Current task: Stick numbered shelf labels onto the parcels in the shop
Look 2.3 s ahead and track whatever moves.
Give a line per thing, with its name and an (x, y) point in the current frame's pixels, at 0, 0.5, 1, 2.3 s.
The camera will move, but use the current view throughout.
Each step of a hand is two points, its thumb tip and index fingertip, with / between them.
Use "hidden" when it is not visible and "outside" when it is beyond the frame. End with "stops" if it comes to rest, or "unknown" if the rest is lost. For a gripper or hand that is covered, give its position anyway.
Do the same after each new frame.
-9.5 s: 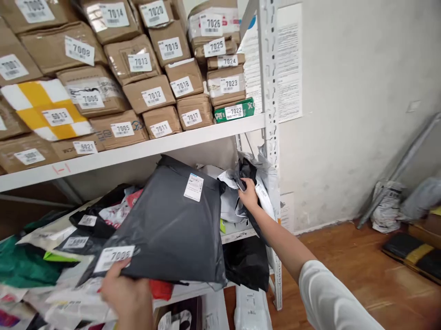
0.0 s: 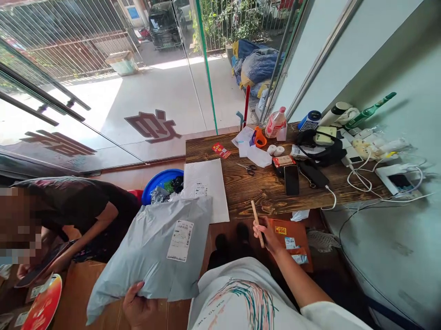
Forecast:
gray plastic mailer bag: hidden hidden (176, 201) (181, 218)
smartphone in orange case: (258, 225) (247, 251) (235, 235) (220, 234)
right hand: (256, 226)/(256, 219) (264, 261)/(239, 241) (237, 239)/(233, 225) (224, 242)/(218, 231)

